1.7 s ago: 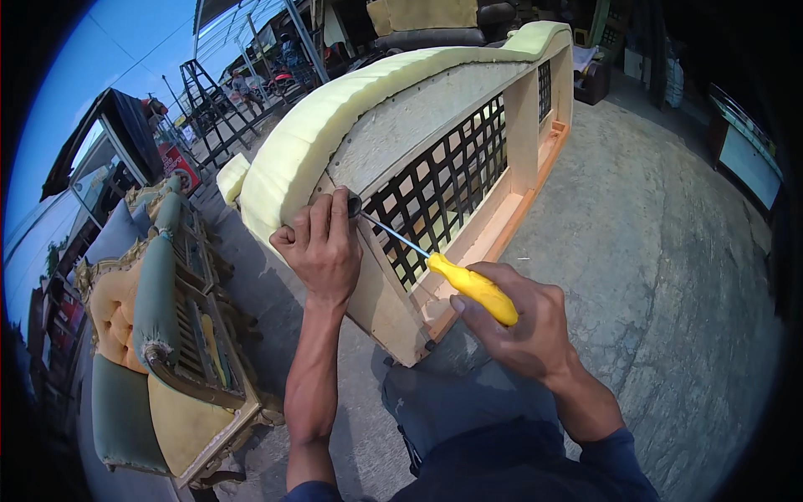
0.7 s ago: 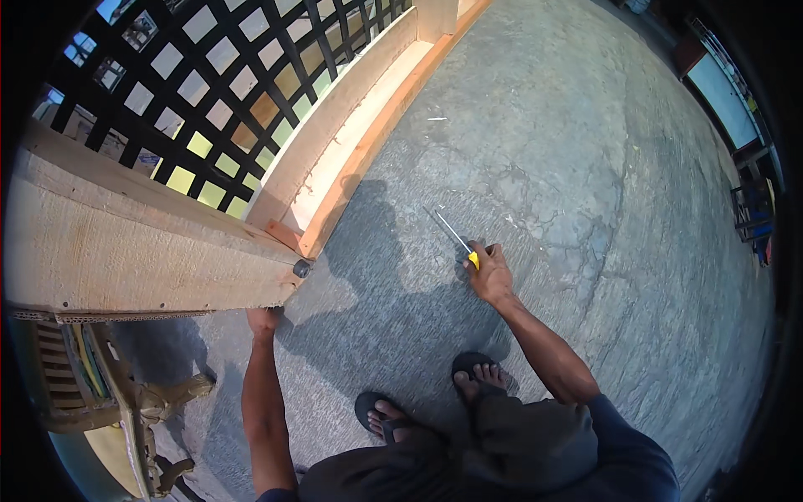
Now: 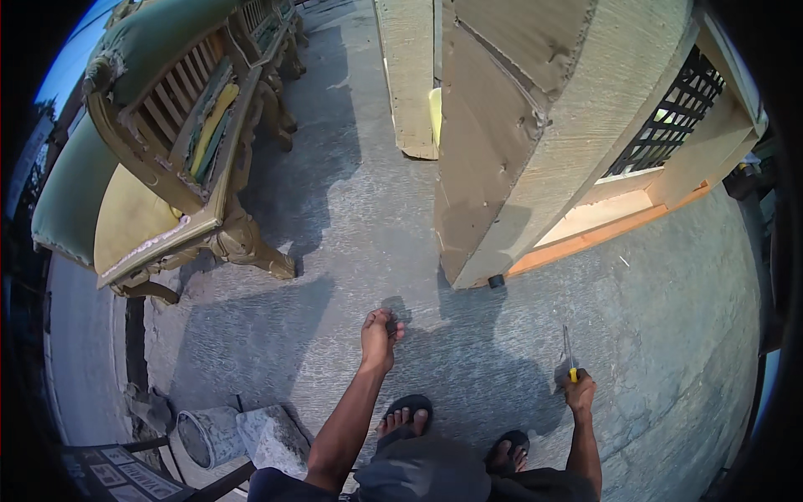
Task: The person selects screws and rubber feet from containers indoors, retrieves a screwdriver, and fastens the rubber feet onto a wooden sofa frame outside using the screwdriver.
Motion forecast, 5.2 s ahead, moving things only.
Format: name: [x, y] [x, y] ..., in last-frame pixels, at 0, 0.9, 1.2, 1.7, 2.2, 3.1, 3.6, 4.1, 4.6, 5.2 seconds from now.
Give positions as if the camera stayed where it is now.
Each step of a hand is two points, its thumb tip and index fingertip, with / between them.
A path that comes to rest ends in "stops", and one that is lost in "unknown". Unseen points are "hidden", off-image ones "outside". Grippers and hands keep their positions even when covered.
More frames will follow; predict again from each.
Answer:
yellow-handled screwdriver: [571, 365] hidden hidden [522, 399] [556, 349] [512, 348] [532, 340] [529, 352] [526, 370] [529, 355]
black rubber foot: [391, 326] hidden hidden [321, 269] hidden hidden hidden hidden hidden hidden
black rubber foot: hidden [430, 148] [405, 167] [332, 246] [499, 335] [475, 346] [475, 325] [472, 348] [476, 344] [481, 338]
left hand: [386, 310]/[389, 308] [433, 154]/[432, 151] [409, 165]/[402, 163] [346, 251]/[322, 231] [504, 336]/[498, 315] [479, 354]/[483, 337] [481, 330]/[483, 314] [481, 351]/[484, 334] [482, 353]/[483, 337] [487, 340]/[490, 324]
right hand: [567, 376]/[571, 374] [556, 439]/[546, 446] [560, 432]/[549, 441] [513, 410]/[516, 411] [551, 354]/[552, 352] [503, 349]/[508, 338] [518, 325]/[522, 309] [519, 354]/[523, 342] [514, 358]/[527, 350] [524, 333]/[530, 319]

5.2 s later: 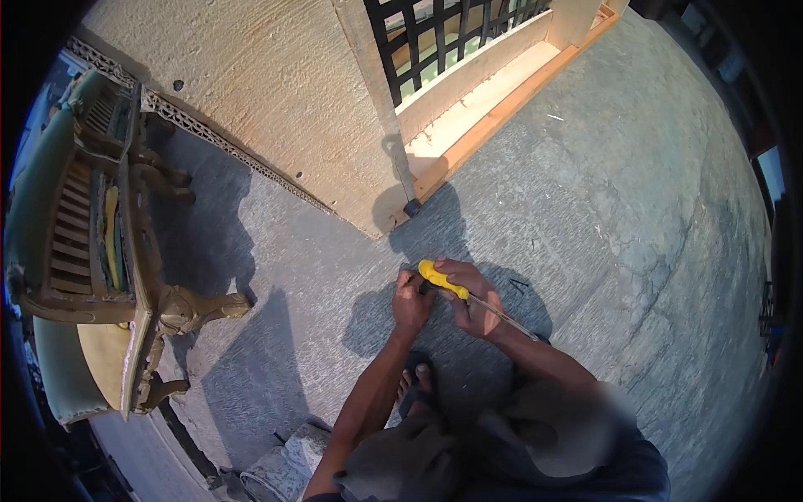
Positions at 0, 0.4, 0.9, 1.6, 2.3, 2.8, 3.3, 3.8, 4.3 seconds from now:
yellow-handled screwdriver: [463, 294] [443, 286] [446, 298] [514, 244] [521, 286] [484, 303] [481, 308] [477, 308] [503, 293]
black rubber foot: [424, 286] [427, 286] [417, 294] [432, 300] [450, 308] [445, 309] [447, 311] [450, 308] [446, 313]
small dark screw: [517, 287] [517, 287] [517, 287] [517, 287] [488, 306] [467, 318] [466, 314] hidden hidden
left hand: [431, 285]/[426, 268] [434, 287]/[429, 270] [427, 295]/[420, 278] [431, 282]/[430, 279] [435, 280]/[459, 281] [429, 278]/[451, 277] [431, 282]/[455, 281] [435, 280]/[453, 279] [424, 279]/[448, 280]
right hand: [446, 271]/[443, 254] [442, 295]/[436, 279] [445, 296]/[446, 277] [515, 255]/[518, 244] [522, 293]/[527, 284] [467, 313]/[464, 310] [463, 314]/[462, 315] [463, 317]/[463, 316] [502, 293]/[512, 291]

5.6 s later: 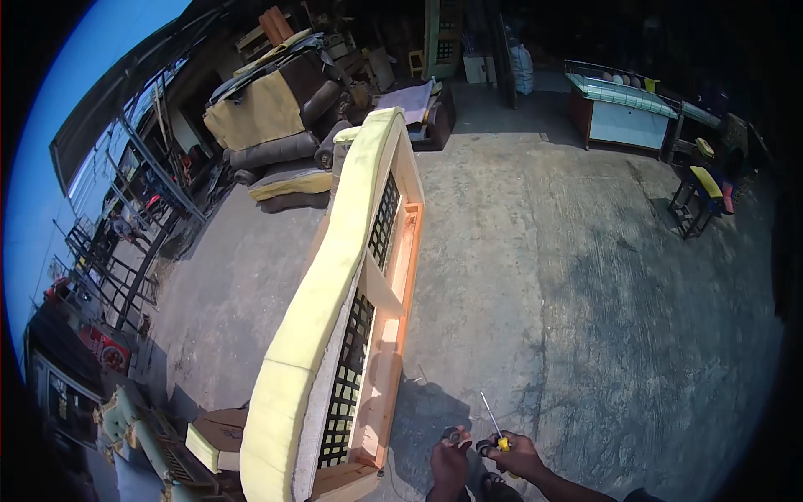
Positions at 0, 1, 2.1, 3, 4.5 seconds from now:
yellow-handled screwdriver: [501, 437] [501, 88] [445, 87] [430, 95] [419, 92]
black rubber foot: [452, 437] [498, 110] [431, 95] [417, 102] [411, 93]
black rubber foot: [484, 447] [493, 90] [428, 95] [414, 102] [403, 93]
left hand: [441, 439]/[455, 430] [485, 104]/[498, 104] [426, 94]/[427, 95] [411, 100]/[413, 102] [404, 92]/[407, 95]
right hand: [484, 449]/[488, 444] [499, 89]/[497, 87] [448, 87]/[445, 87] [432, 94]/[429, 95] [427, 90]/[426, 91]

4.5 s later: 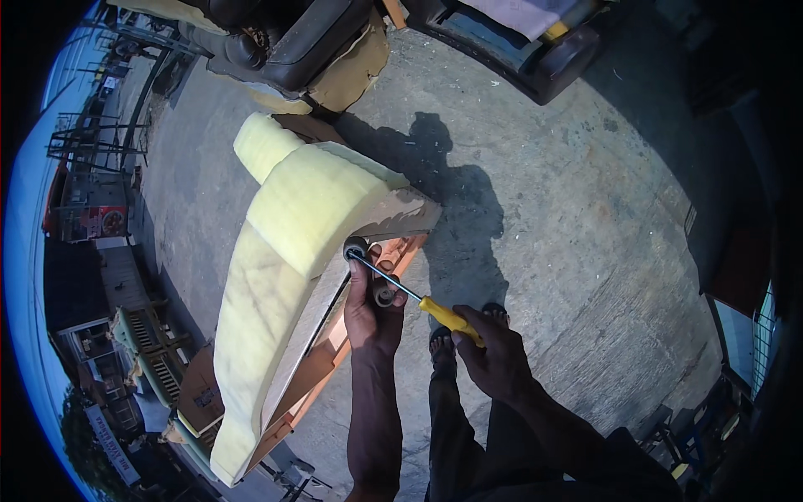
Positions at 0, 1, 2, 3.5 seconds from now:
yellow-handled screwdriver: [427, 304] [438, 319] [437, 308] [419, 307]
black rubber foot: [384, 295] [376, 277] [373, 272] hidden
left hand: [359, 259]/[380, 255] [342, 252]/[362, 243] [345, 249]/[359, 240] [348, 254]/[366, 245]
right hand: [460, 335]/[464, 308] [470, 351]/[471, 324] [454, 326]/[463, 309] [421, 319]/[424, 316]

